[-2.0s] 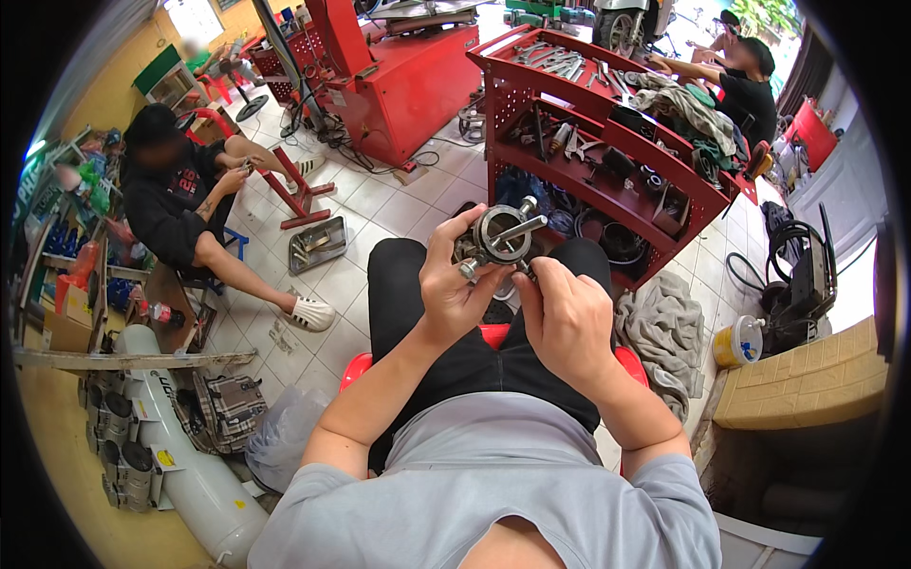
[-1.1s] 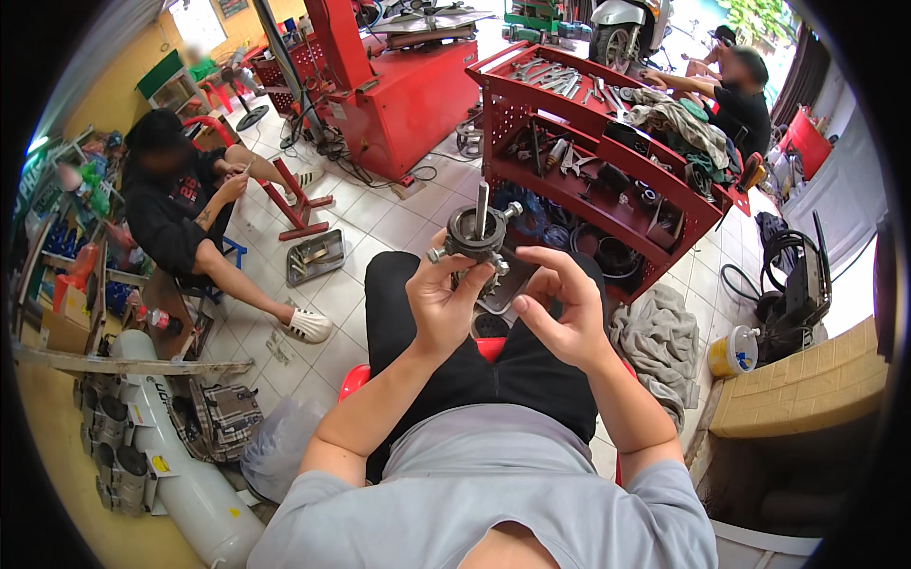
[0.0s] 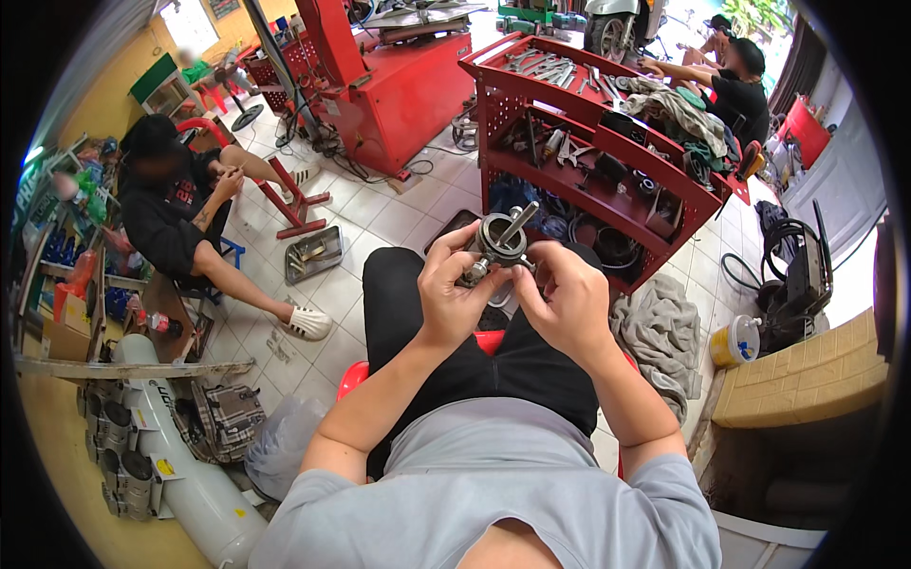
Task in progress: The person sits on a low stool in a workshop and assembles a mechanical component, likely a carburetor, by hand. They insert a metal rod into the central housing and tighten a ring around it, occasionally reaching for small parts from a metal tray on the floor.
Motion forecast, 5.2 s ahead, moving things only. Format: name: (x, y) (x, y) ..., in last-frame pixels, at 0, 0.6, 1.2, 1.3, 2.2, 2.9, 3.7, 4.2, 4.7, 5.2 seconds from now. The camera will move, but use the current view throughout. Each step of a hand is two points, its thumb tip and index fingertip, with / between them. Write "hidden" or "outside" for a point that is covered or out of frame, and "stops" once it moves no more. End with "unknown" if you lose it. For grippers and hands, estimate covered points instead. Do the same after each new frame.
metal cylindrical puller assembly with central rod: (500, 240) (501, 246) (498, 247) (498, 247) (501, 254) (510, 285) (498, 283) (502, 274) (496, 205) (486, 199)
small steel bolt: (527, 263) (531, 265) (530, 267) (530, 266) (536, 264) (535, 276) (534, 290) hidden hidden hidden
left hand: (508, 270)/(490, 256) (515, 274)/(481, 265) (514, 274)/(479, 265) (511, 275)/(476, 266) (520, 273)/(472, 244) (527, 305)/(535, 287) (523, 312)/(512, 281) (519, 306)/(519, 268) (489, 202)/(504, 199) (477, 183)/(487, 195)
right hand: (524, 271)/(533, 258) (525, 270)/(536, 256) (522, 270)/(534, 256) (522, 270)/(532, 256) (529, 275)/(532, 256) (527, 270)/(536, 265) (527, 301)/(538, 286) (524, 272)/(535, 266) (494, 199)/(500, 207) (490, 194)/(487, 197)

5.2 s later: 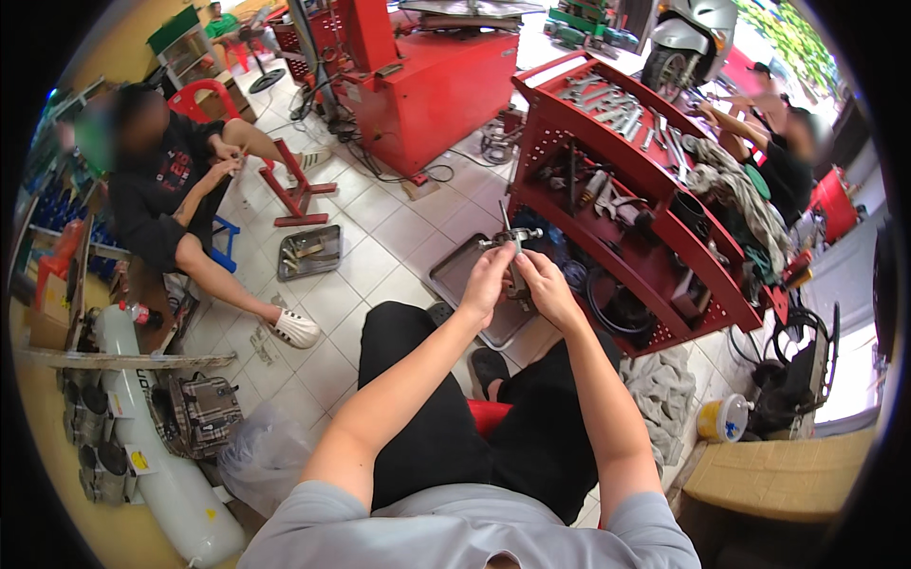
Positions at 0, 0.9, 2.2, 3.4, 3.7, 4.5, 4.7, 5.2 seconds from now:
metal cylindrical puller assembly with central rod: (512, 262) (508, 326) (490, 305) (491, 300) stops
left hand: (508, 244)/(515, 258) (511, 302)/(511, 322) (491, 293)/(498, 308) (490, 290)/(499, 303) stops
right hand: (519, 257)/(513, 254) (527, 266)/(524, 274) (504, 288)/(509, 281) stops

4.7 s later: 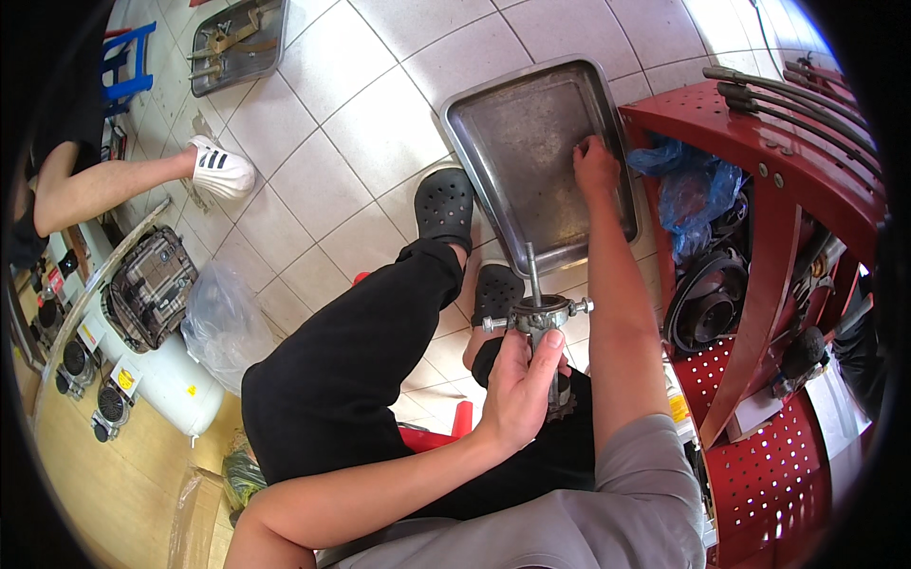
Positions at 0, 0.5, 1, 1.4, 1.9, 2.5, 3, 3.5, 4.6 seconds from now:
metal cylindrical puller assembly with central rod: (542, 341) (541, 347) (547, 333) (577, 431) (453, 527) (435, 505) (425, 521) (424, 532) (420, 534)
left hand: (552, 330)/(559, 330) (550, 337)/(557, 336) (560, 315)/(561, 312) (613, 433)/(611, 435) (477, 541)/(483, 536) (455, 517)/(460, 514) (442, 532)/(445, 530) (442, 542)/(447, 543) (446, 548)/(441, 544)
right hand: (575, 149)/(585, 147) (574, 149)/(587, 143) (576, 165)/(582, 159) (599, 484)/(616, 466) (469, 554)/(484, 551) (452, 547)/(480, 568) (455, 564)/outside (442, 554)/(455, 566) (450, 554)/(460, 557)

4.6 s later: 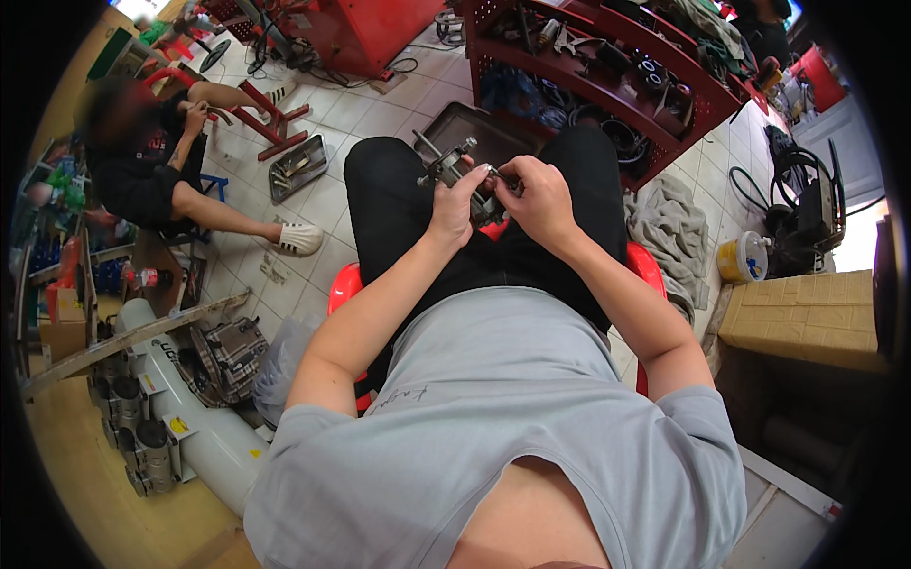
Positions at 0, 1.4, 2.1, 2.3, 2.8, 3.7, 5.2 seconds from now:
small steel bolt: (501, 176) (503, 174) (514, 165) (513, 160) (519, 168) hidden (506, 178)
left hand: (482, 168)/(472, 160) (479, 174)/(471, 164) (475, 176)/(475, 167) (471, 175)/(474, 167) (465, 173)/(480, 167) (480, 171)/(481, 165) (489, 176)/(488, 169)
right hand: (499, 183)/(509, 179) (507, 163)/(506, 181) (499, 164)/(514, 185) (514, 153)/(519, 180) (519, 156)/(522, 182) (507, 169)/(512, 186) (503, 184)/(512, 175)

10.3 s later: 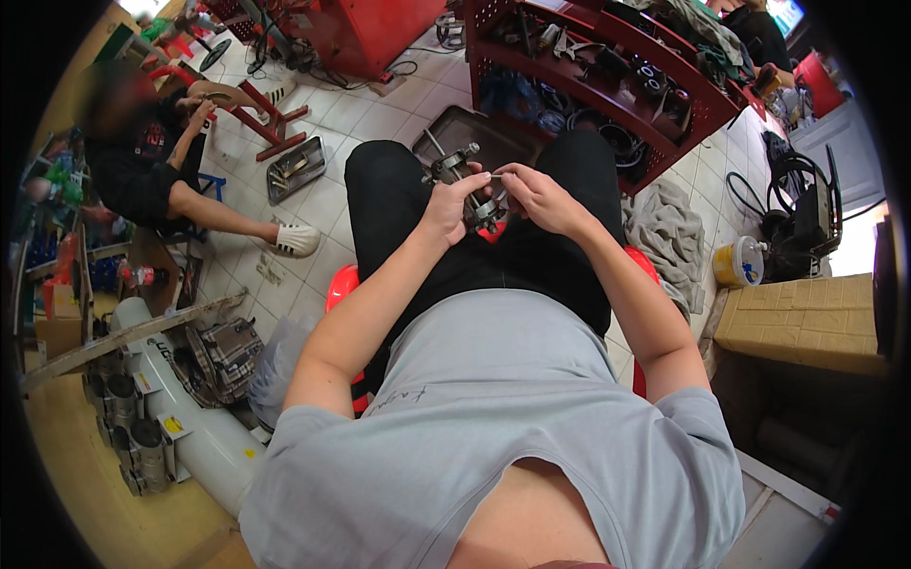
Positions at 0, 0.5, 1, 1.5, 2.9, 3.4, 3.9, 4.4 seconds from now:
metal cylindrical puller assembly with central rod: (465, 189) (465, 189) (467, 190) (469, 191) (467, 190) (475, 196) (490, 198) (489, 185)
small steel bolt: (501, 176) (502, 176) (505, 176) (510, 169) (501, 194) (536, 162) hidden hidden
left hand: (483, 174)/(477, 167) (483, 174)/(476, 166) (484, 175)/(477, 167) (467, 163)/(489, 167) (447, 164)/(475, 171) (477, 175)/(489, 180) (510, 191)/(505, 182) (495, 171)/(480, 166)
right hand: (502, 185)/(497, 182) (500, 186)/(496, 183) (501, 176)/(495, 179) (515, 164)/(502, 165) (493, 201)/(489, 183) (520, 159)/(519, 152) (513, 167)/(512, 158) (508, 172)/(504, 179)

